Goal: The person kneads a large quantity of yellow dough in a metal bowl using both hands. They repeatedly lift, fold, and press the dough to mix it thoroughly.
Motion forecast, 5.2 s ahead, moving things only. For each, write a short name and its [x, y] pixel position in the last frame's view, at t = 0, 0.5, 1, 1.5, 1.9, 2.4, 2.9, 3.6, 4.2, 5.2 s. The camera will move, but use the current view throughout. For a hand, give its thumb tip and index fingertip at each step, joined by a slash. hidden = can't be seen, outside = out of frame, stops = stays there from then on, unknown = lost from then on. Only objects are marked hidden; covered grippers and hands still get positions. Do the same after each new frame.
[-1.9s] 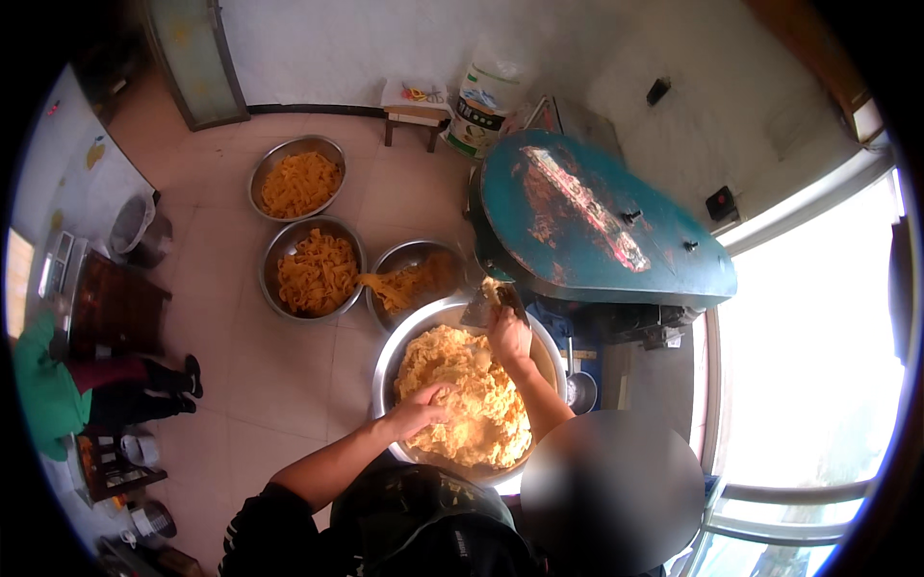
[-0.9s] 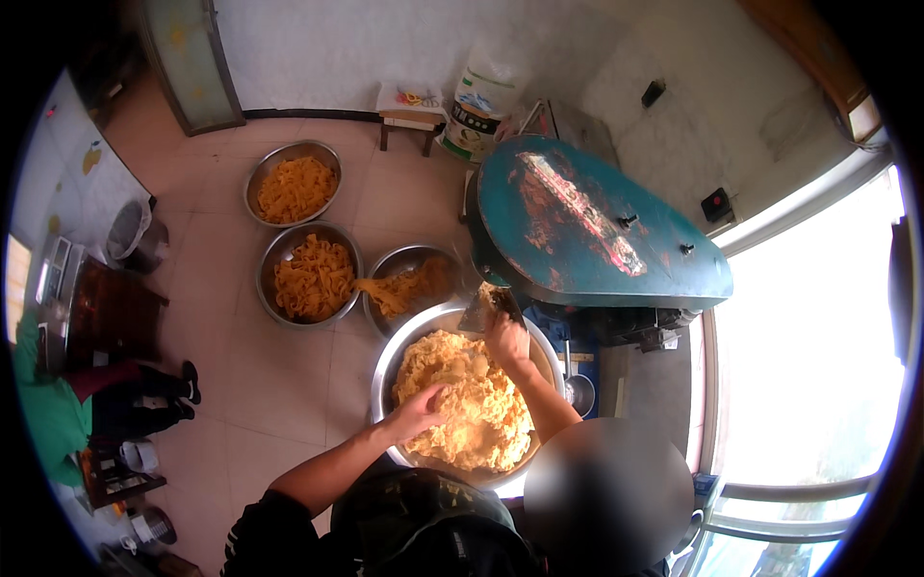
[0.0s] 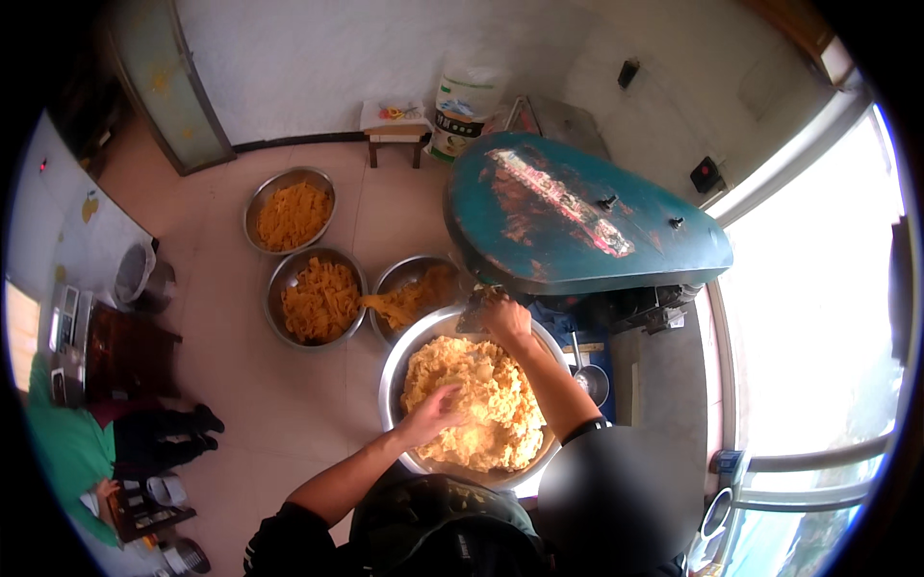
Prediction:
wooden stick: [489, 297] [509, 312] [548, 376] [556, 453] [546, 443] [533, 432] [534, 431] [535, 424] [535, 420] [497, 301]
left hand: [461, 418]/[461, 386] [482, 326]/[478, 299] [514, 396]/[514, 372] [515, 429]/[539, 423] [514, 418]/[528, 416] [505, 414]/[526, 396] [511, 412]/[535, 396] [508, 410]/[523, 395] [499, 414]/[511, 409] [486, 430]/[495, 419]
right hand: [488, 308]/[487, 294] [496, 319]/[513, 322] [549, 391]/[552, 394] [552, 467]/[547, 471] [545, 452]/[541, 456] [535, 440]/[533, 444] [537, 440]/[537, 444] [539, 435]/[538, 437] [539, 430]/[541, 435] [493, 306]/[502, 315]

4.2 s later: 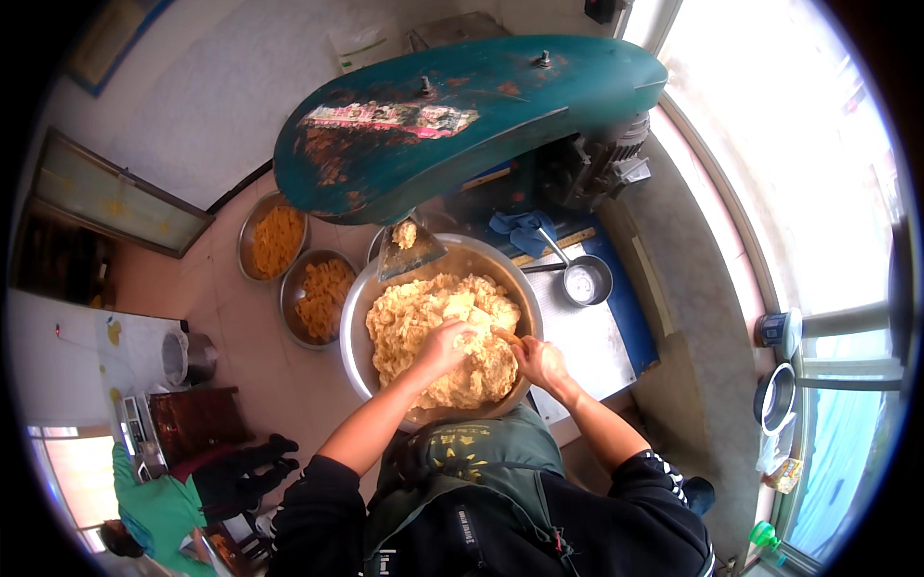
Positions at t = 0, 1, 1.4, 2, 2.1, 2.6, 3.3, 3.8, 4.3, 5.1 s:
wooden stick: [508, 338] [419, 233] [416, 235] [423, 229] [418, 245] [485, 257] [522, 333] [488, 346] [498, 345] [419, 232]
left hand: [461, 343]/[470, 334] [446, 365]/[449, 352] [443, 384]/[445, 385] [427, 327]/[426, 319] [424, 315]/[418, 305] [452, 307]/[458, 289] [477, 375]/[493, 354] [462, 342]/[462, 322] [439, 341]/[439, 329] [420, 331]/[424, 327]
right hand: [515, 348]/[523, 352] [414, 239]/[433, 243] [416, 244]/[434, 247] [421, 241]/[415, 229] [419, 246]/[412, 234] [483, 267]/[492, 265] [527, 347]/[531, 344] [498, 359]/[504, 353] [504, 355]/[511, 354] [417, 237]/[424, 238]

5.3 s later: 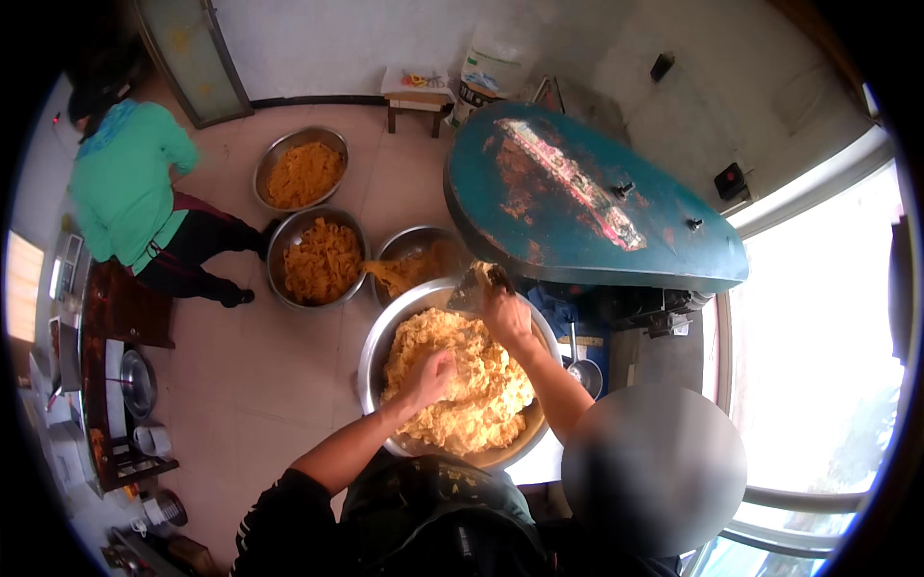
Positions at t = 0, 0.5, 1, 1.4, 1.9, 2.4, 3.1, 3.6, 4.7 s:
wooden stick: [485, 284] [493, 280] [530, 310] [538, 392] [521, 414] [517, 411] [517, 415] [505, 312] [493, 278]
left hand: [453, 365]/[453, 367] [461, 362]/[462, 335] [480, 322]/[498, 301] [487, 389]/[518, 376] [485, 393]/[508, 386] [484, 400]/[490, 385] [447, 396]/[472, 386] [470, 408]/[477, 395] [436, 411]/[454, 404]
right hand: [487, 290]/[485, 274] [482, 287]/[481, 273] [534, 328]/[541, 329] [540, 409]/[541, 407] [526, 431]/[526, 433] [519, 422]/[521, 425] [520, 429]/[522, 434] [500, 317]/[506, 319] [491, 289]/[496, 292]

